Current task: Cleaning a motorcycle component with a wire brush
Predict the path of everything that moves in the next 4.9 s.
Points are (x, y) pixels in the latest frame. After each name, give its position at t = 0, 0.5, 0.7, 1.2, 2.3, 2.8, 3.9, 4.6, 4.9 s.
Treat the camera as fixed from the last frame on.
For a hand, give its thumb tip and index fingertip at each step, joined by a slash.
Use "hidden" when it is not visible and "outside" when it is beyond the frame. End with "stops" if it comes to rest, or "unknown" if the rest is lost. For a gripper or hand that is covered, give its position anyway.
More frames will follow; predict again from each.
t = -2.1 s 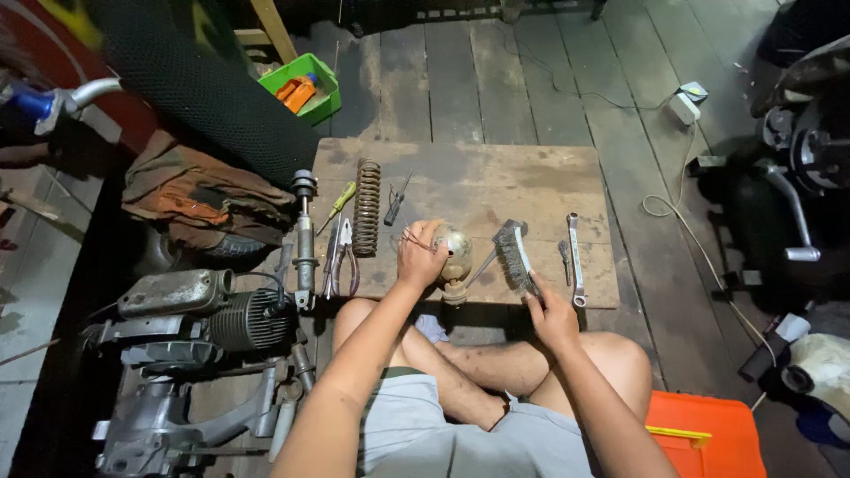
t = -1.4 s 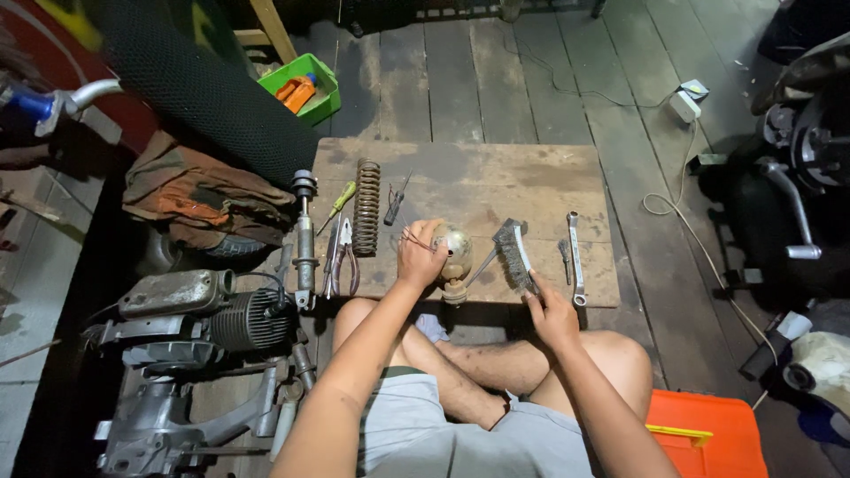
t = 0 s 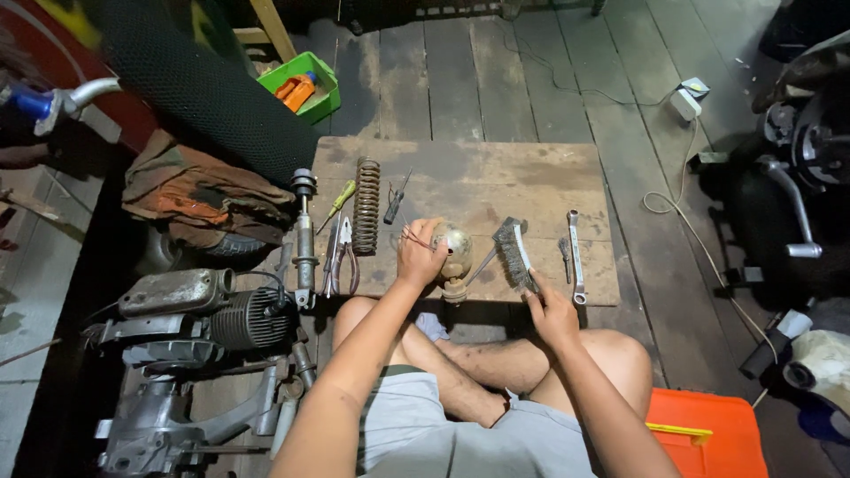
wire brush: (517, 258) (517, 257) (517, 257) (517, 257) (517, 256) (518, 256) (512, 258) (483, 252) (482, 258)
right hand: (526, 295)/(528, 271) (525, 296)/(529, 270) (525, 295)/(528, 270) (526, 295)/(528, 270) (526, 295)/(528, 269) (527, 294)/(529, 269) (514, 293)/(519, 269) (491, 284)/(494, 268) (499, 293)/(498, 269)

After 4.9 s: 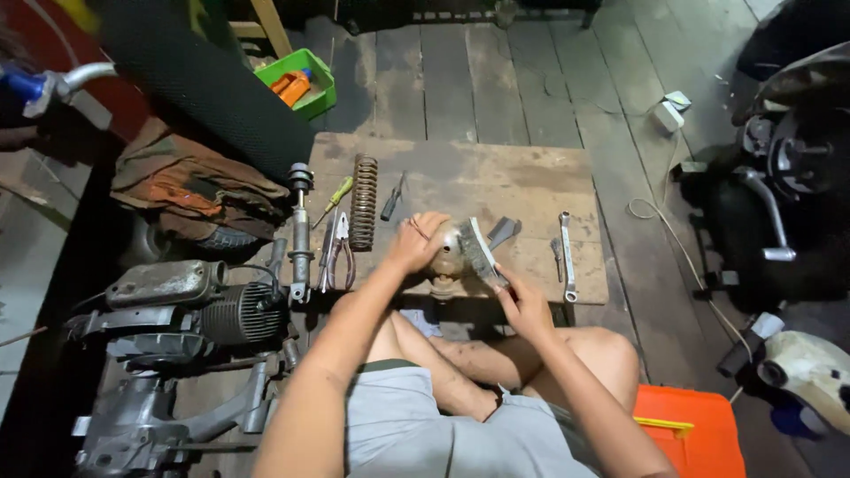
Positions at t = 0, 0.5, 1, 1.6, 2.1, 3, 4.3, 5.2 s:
wire brush: (481, 256) (493, 254) (502, 253) (501, 259) (495, 264) (500, 262) (500, 256) (493, 262)
left hand: (443, 235)/(449, 217) (446, 247)/(452, 233) (445, 238)/(449, 241) (446, 237)/(450, 241) (448, 238)/(453, 237) (454, 238)/(459, 239) (453, 241)/(460, 246) (452, 242)/(455, 244)
right hand: (496, 291)/(496, 267) (499, 289)/(501, 269) (508, 286)/(513, 272) (506, 295)/(511, 289) (505, 303)/(509, 288) (509, 297)/(513, 281) (507, 292)/(512, 274) (503, 294)/(509, 283)

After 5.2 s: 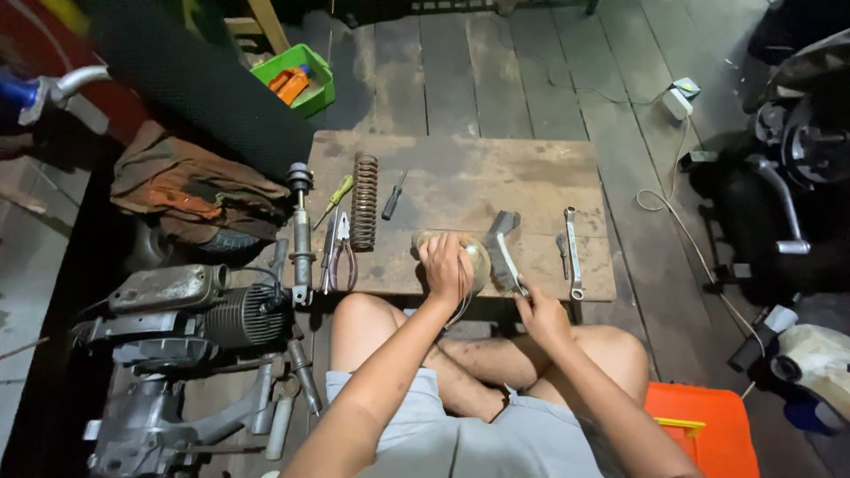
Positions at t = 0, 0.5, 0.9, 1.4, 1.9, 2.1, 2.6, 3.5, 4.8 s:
right hand: (514, 297)/(520, 286) (514, 296)/(523, 285) (514, 298)/(522, 286) (515, 295)/(521, 279) (514, 291)/(521, 271) (512, 291)/(517, 273) (512, 288)/(519, 270) (512, 290)/(515, 277) (510, 283)/(516, 269)

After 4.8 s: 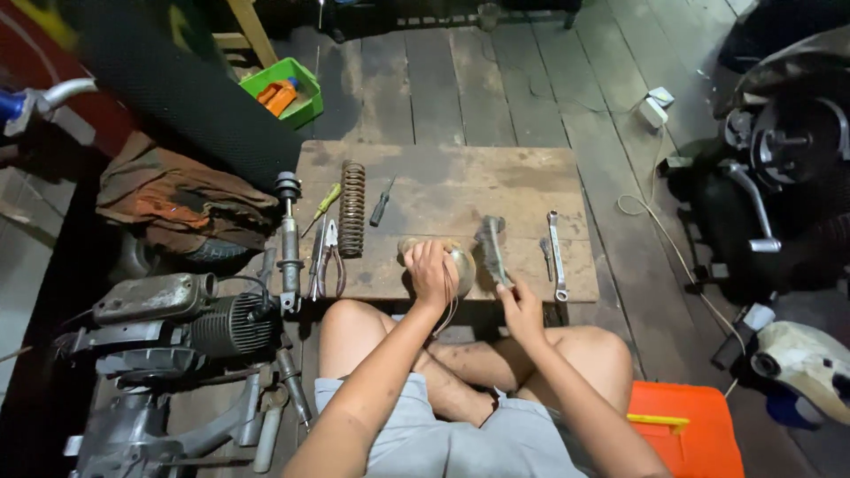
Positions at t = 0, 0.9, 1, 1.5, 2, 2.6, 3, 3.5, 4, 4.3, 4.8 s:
left hand: (444, 251)/(447, 256) (445, 253)/(448, 255) (445, 252)/(447, 254) (446, 254)/(450, 255) (445, 252)/(448, 255) (460, 255)/(451, 246) stops
right hand: (499, 289)/(505, 276) (497, 301)/(499, 288) (502, 298)/(506, 284) (503, 298)/(505, 297) (503, 303)/(507, 280) (501, 305)/(504, 287) (505, 300)/(510, 284) stops

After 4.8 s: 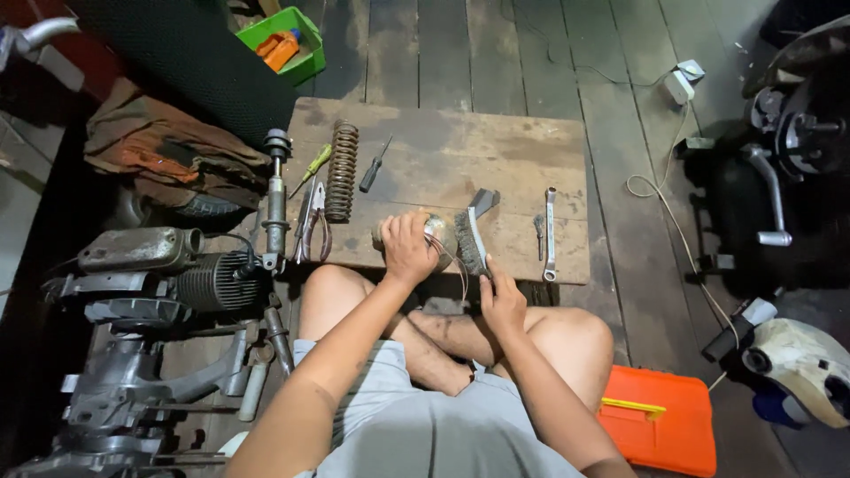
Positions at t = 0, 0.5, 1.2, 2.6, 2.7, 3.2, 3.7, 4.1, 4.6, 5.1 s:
round metal lamp housing with wires: (422, 240) (420, 241) (421, 241) (421, 242) (421, 243) (420, 245) (423, 247) (423, 250) (431, 259) (422, 256)
wire brush: (473, 244) (472, 246) (473, 246) (474, 246) (474, 247) (475, 249) (495, 246) (491, 245) (482, 261) (472, 263)
right hand: (482, 278)/(487, 257) (481, 279)/(487, 257) (482, 279)/(487, 257) (483, 279)/(489, 256) (482, 281)/(488, 257) (483, 283)/(489, 260) (498, 282)/(514, 264) (493, 284)/(503, 265) (485, 296)/(491, 276) (474, 295)/(482, 287)

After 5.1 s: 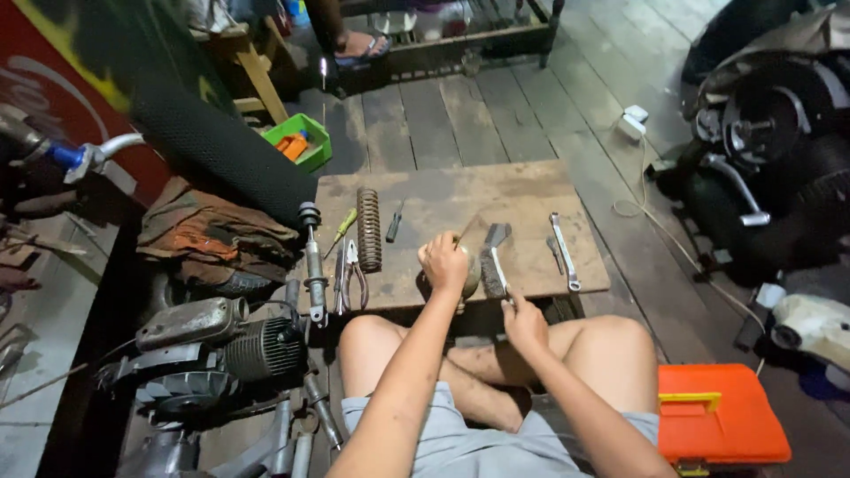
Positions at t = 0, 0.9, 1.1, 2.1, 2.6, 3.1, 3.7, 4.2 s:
wire brush: (495, 276) (485, 264) (498, 260) (486, 265) (489, 261) (489, 269) (480, 262) (481, 260)
right hand: (504, 305)/(509, 298) (503, 295)/(507, 283) (506, 292)/(509, 279) (499, 294)/(500, 279) (506, 292)/(505, 278) (505, 295)/(507, 290) (500, 290)/(498, 277) (499, 290)/(495, 276)

